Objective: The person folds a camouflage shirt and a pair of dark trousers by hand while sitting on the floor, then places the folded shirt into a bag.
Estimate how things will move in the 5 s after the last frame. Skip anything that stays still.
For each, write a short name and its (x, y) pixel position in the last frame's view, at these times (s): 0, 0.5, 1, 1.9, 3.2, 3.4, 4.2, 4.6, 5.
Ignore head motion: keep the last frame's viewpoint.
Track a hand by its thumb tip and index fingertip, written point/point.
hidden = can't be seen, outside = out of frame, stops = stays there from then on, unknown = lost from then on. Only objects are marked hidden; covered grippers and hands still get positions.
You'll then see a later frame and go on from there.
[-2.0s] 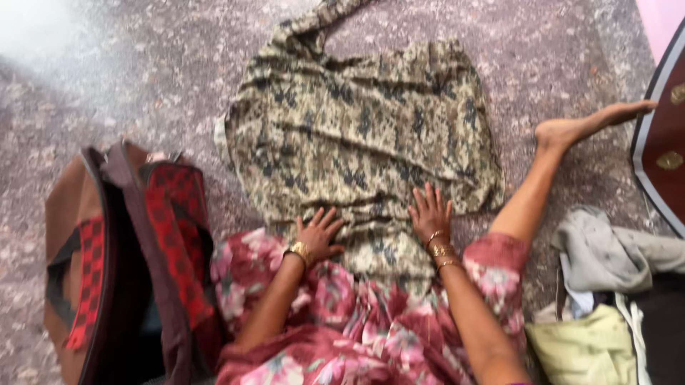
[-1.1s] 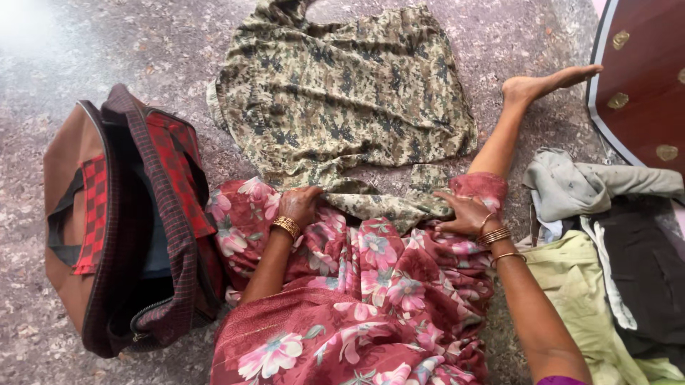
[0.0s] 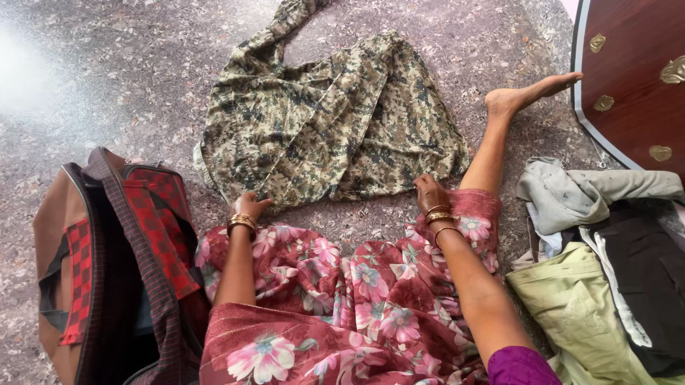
camouflage shirt: (330, 126) (322, 143) (329, 143) (313, 148) (327, 148) (326, 151) (333, 152) (339, 151) (343, 143)
left hand: (270, 201)/(254, 199) (247, 213)/(233, 213) (251, 222)/(237, 221) (220, 226)/(222, 222) (335, 250)/(332, 221) (343, 217)/(339, 196) (332, 195)/(319, 175) (335, 192)/(323, 170) (335, 191)/(324, 170)
right hand: (420, 186)/(413, 181) (405, 216)/(405, 212) (380, 123)/(379, 126) (420, 91)/(423, 82) (437, 201)/(438, 200) (388, 188)/(391, 177) (407, 124)/(413, 117) (407, 91)/(418, 89) (343, 108)/(346, 90)

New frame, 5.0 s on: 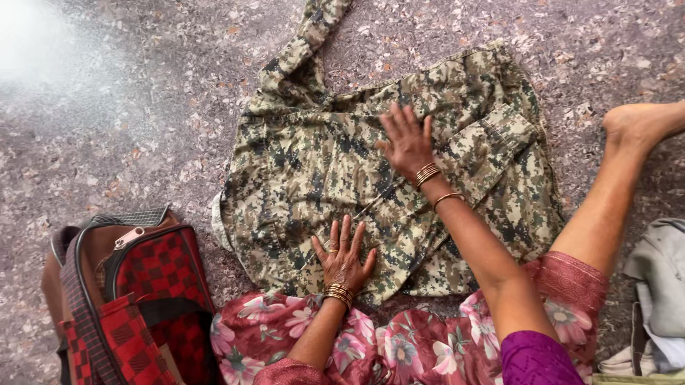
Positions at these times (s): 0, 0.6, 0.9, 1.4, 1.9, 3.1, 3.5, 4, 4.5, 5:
camouflage shirt: (385, 187) (377, 184) (370, 190) (368, 208) (372, 202) (353, 204) (351, 202) (359, 202) (370, 201) (369, 194)
left hand: (373, 251)/(360, 223) (369, 248)/(357, 220) (366, 258)/(354, 231) (360, 267)/(349, 240) (381, 285)/(380, 262) (310, 221)/(299, 196) (360, 260)/(347, 231) (363, 268)/(356, 239) (364, 267)/(355, 239) (360, 259)/(354, 230)
right hand: (387, 135)/(393, 109) (386, 166)/(397, 138) (437, 193)/(449, 162) (392, 279)/(403, 249) (380, 277)/(380, 254) (398, 266)/(399, 246) (399, 270)/(400, 249) (459, 235)/(486, 217) (415, 204)/(434, 178) (391, 182)/(402, 150)

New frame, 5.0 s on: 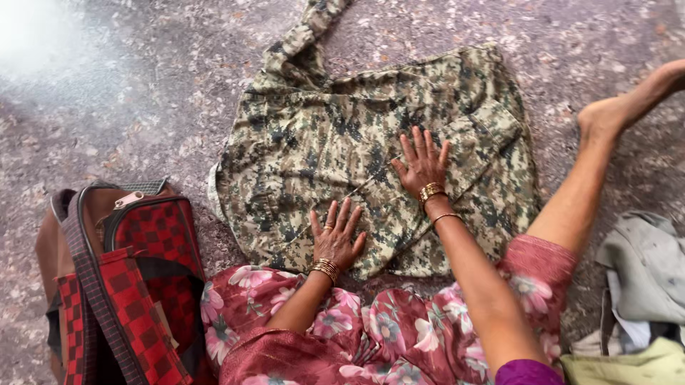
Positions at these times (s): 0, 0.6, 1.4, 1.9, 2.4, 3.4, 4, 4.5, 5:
camouflage shirt: (375, 171) (367, 159) (371, 168) (364, 164) (370, 165) (374, 166) (380, 176) (377, 174) (382, 170)
left hand: (363, 234)/(358, 206) (301, 40)/(289, 23) (315, 130)/(314, 120) (298, 133)/(299, 119) (286, 130)/(288, 124) (389, 269)/(385, 248) (383, 279)/(382, 267) (372, 255)/(364, 224) (324, 234)/(306, 217)
right hand: (397, 160)/(409, 130) (387, 147)/(397, 123) (360, 36)/(373, 36) (491, 140)/(478, 122) (518, 167)/(514, 166) (475, 189)/(474, 190) (472, 182)/(481, 180) (495, 190)/(501, 184) (511, 189)/(517, 184)

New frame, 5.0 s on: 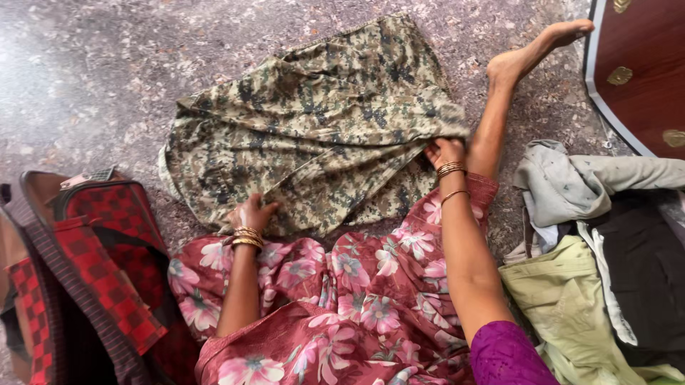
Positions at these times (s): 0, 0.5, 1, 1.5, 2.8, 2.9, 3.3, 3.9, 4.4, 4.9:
camouflage shirt: (318, 137) (316, 143) (313, 146) (299, 137) (304, 127) (302, 129) stops
left hand: (275, 206)/(256, 194) (257, 186)/(251, 183) (243, 125)/(240, 131) (251, 108)/(231, 90) (245, 108)/(229, 93) (244, 108)/(227, 93) (243, 109)/(227, 93) (245, 121)/(228, 108) (284, 186)/(273, 165) (273, 179)/(255, 160)
right hand: (431, 136)/(434, 131) (435, 125)/(456, 119) (454, 122)/(470, 113) (294, 118)/(303, 95) (397, 95)/(420, 80) (398, 95)/(419, 80) (416, 87)/(426, 82) (314, 171)/(313, 145) (339, 132)/(342, 105) (254, 162)/(242, 144)

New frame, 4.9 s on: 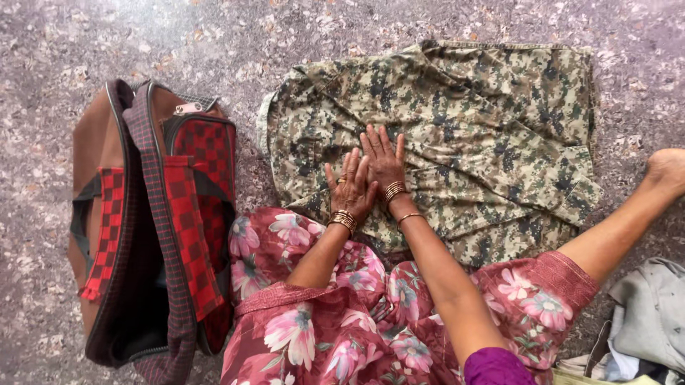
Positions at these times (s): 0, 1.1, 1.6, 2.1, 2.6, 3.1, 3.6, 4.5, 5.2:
camouflage shirt: (430, 150) (431, 152) (441, 142) (430, 149) (427, 162) (435, 153) (441, 156) (437, 151) (434, 152)
left hand: (377, 183)/(368, 156) (373, 184)/(364, 158) (374, 180)/(367, 152) (372, 178)/(364, 151) (372, 260)/(378, 222) (343, 219)/(344, 203) (349, 209)/(341, 192) (323, 197)/(322, 193) (332, 192)/(333, 187)
right hand: (364, 154)/(361, 131) (495, 103)/(501, 91) (542, 100)/(578, 85) (470, 208)/(500, 193) (467, 241)/(497, 224) (511, 252)/(541, 246) (552, 269)/(562, 277) (525, 252)/(512, 262) (528, 258)/(565, 262)

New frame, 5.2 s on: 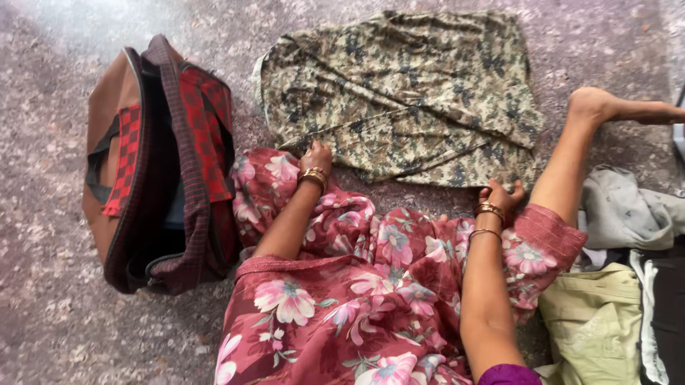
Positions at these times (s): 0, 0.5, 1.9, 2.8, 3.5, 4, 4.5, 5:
camouflage shirt: (401, 102) (397, 99) (375, 98) (388, 104) (390, 111) (389, 107) (387, 111) (383, 116)
left hand: (323, 154)/(323, 152) (324, 152)/(321, 136) (333, 86)/(319, 70) (337, 91)/(328, 74) (388, 73)/(380, 56) (389, 69)/(380, 50) (385, 73)/(376, 54) (384, 72)/(376, 54)
right hand: (490, 177)/(519, 177) (443, 154)/(473, 136) (390, 151)/(398, 135) (370, 75)/(387, 57) (395, 74)/(412, 59) (458, 84)/(479, 74) (424, 60)/(447, 45) (483, 74)/(491, 80)

